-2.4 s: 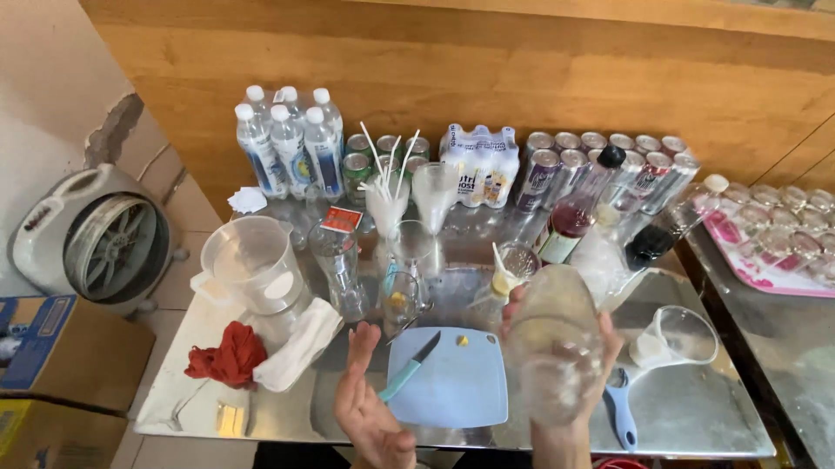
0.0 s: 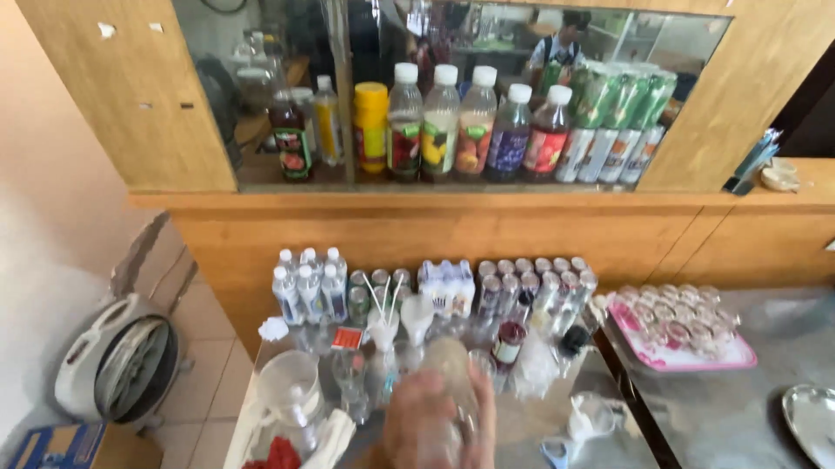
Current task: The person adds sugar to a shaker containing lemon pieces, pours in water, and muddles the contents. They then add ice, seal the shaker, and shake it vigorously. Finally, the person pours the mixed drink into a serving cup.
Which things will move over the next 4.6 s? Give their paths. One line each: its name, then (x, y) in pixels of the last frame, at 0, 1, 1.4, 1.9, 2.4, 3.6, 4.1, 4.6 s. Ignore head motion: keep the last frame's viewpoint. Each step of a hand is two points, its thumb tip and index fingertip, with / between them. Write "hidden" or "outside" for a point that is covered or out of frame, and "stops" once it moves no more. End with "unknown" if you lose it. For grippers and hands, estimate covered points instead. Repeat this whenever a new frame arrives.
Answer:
clear plastic cocktail shaker: (446, 397) (371, 446) (375, 452) outside (303, 429) (394, 439) (416, 462) (417, 451)
left hand: (435, 415)/(431, 405) (319, 405)/(313, 377) (349, 458)/(294, 405) (287, 466)/(186, 461) (322, 451)/(233, 432) outside/(386, 404) outside/(402, 419) outside/(388, 386)
right hand: (471, 390)/(432, 395) (421, 466)/(409, 428) (445, 465)/(416, 427) (462, 456)/(421, 440) (448, 452)/(420, 454) (429, 422)/(389, 388) (438, 442)/(411, 403) outside/(428, 401)

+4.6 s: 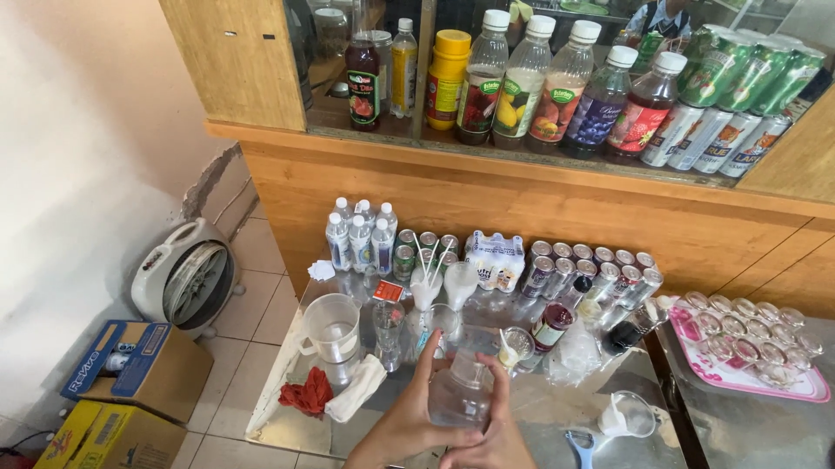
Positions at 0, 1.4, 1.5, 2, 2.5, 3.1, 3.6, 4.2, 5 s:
clear plastic cocktail shaker: (459, 396) (572, 371) (529, 391) (551, 384) (532, 403) (515, 392) (529, 412) (554, 404) (535, 436)
left hand: (480, 437)/(437, 331) (405, 425)/(403, 408) (405, 426)/(403, 412) (398, 424)/(403, 416) (406, 424)/(412, 419) (393, 407)/(405, 399) (370, 416)/(385, 398) (375, 417)/(388, 402) (408, 413)/(417, 401)
right hand: (446, 463)/(475, 353) (604, 368)/(614, 363) (564, 379)/(592, 361) (586, 381)/(585, 371) (554, 393)/(550, 384) (538, 388)/(565, 374) (566, 410)/(593, 397) (581, 409)/(612, 415) (562, 432)/(591, 416)

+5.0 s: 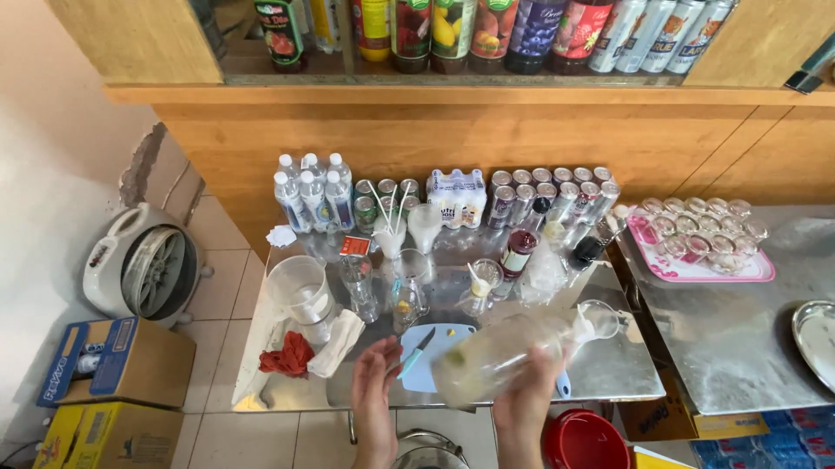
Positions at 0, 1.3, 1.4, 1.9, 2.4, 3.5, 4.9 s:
clear plastic cocktail shaker: (502, 356) (528, 332) (549, 319) (533, 321) (469, 354) (476, 344) (496, 332)
left hand: (376, 357)/(386, 344) (357, 364)/(361, 358) (352, 368)/(355, 360) (334, 373)/(339, 365) (361, 379)/(374, 363) (351, 365)/(362, 357) (348, 375)/(358, 364)
right hand: (526, 347)/(554, 328) (563, 317)/(574, 296) (563, 309)/(623, 296) (556, 319)/(576, 318) (491, 336)/(528, 313) (498, 333)/(541, 313) (514, 322)/(560, 309)

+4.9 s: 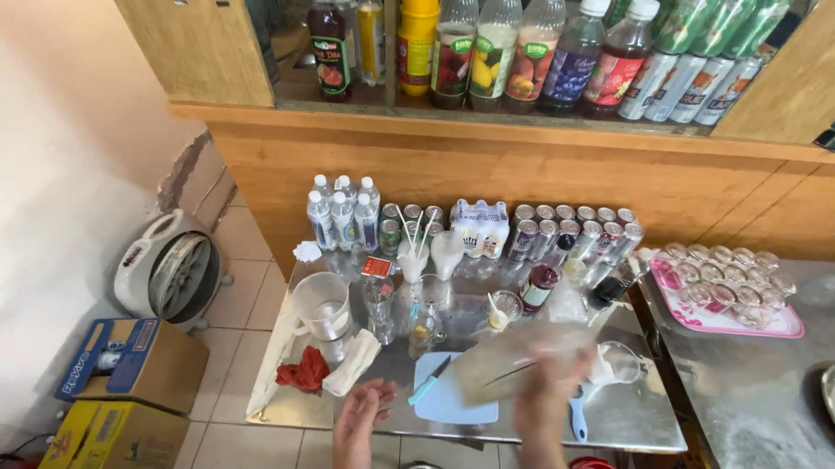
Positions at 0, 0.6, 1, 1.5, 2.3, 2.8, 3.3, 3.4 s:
clear plastic cocktail shaker: (519, 362) (476, 368) (551, 344) (485, 377) (536, 341) (544, 340) (500, 352) (532, 336)
left hand: (372, 391)/(382, 381) (368, 388)/(377, 377) (357, 381)/(373, 370) (373, 376)/(378, 370) (382, 377)/(386, 369) (387, 382)/(391, 370) (386, 379)/(392, 368) (379, 380)/(385, 370)
right hand: (539, 354)/(585, 344) (494, 363)/(537, 339) (581, 344)/(579, 328) (519, 359)/(567, 340) (563, 340)/(592, 333) (573, 343)/(586, 334) (534, 343)/(555, 329) (556, 339)/(572, 329)

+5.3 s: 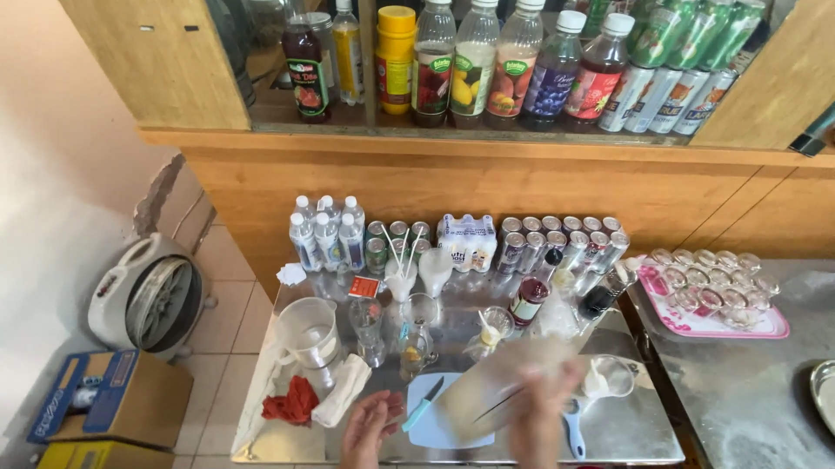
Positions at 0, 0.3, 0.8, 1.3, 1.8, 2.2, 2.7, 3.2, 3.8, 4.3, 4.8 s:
clear plastic cocktail shaker: (502, 388) (486, 388) (546, 354) (487, 374) (505, 351) (487, 338) (500, 308) (463, 341) (447, 337) (461, 317) (461, 334)
left hand: (382, 406)/(387, 396) (371, 405)/(379, 399) (359, 411)/(368, 405) (354, 402)/(362, 397) (366, 405)/(373, 397) (369, 383)/(379, 376) (363, 385)/(370, 376) (346, 374)/(358, 363) (356, 375)/(363, 364) (402, 384)/(394, 342) (459, 410)/(430, 347)
right hand: (538, 377)/(569, 355) (518, 369)/(556, 349) (580, 356)/(586, 346) (516, 365)/(552, 349) (537, 350)/(562, 333) (515, 338)/(555, 312) (515, 311)/(563, 281) (497, 326)/(548, 298) (447, 325)/(497, 289) (471, 309)/(524, 263) (481, 345)/(503, 252)

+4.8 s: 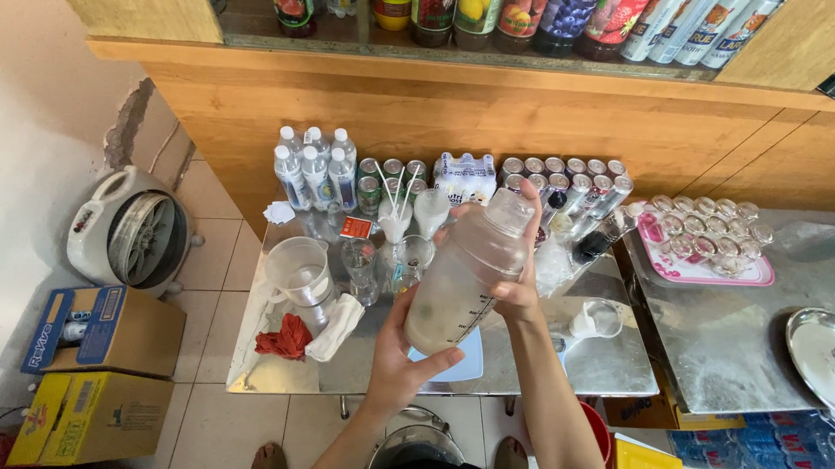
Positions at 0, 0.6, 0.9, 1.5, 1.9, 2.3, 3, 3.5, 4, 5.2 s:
clear plastic cocktail shaker: (467, 274) (513, 234) (567, 236) (565, 279) (561, 286) (554, 300) (509, 318) (477, 318) (450, 328) (450, 335)
left hand: (461, 349)/(432, 286) (445, 313)/(416, 264) (382, 323)/(376, 299) (365, 328)/(368, 314) (363, 327)/(369, 317) (384, 341)/(391, 331) (383, 368)/(387, 361) (408, 347)/(409, 335) (467, 345)/(466, 306) (471, 335)/(461, 326)
right hand: (493, 285)/(519, 186) (515, 255)/(496, 211) (567, 269)/(546, 216) (560, 311)/(561, 265) (555, 317)/(567, 263) (545, 322)/(547, 285) (505, 336)/(499, 314) (466, 336)/(485, 300) (428, 351)/(456, 305) (425, 360)/(453, 318)

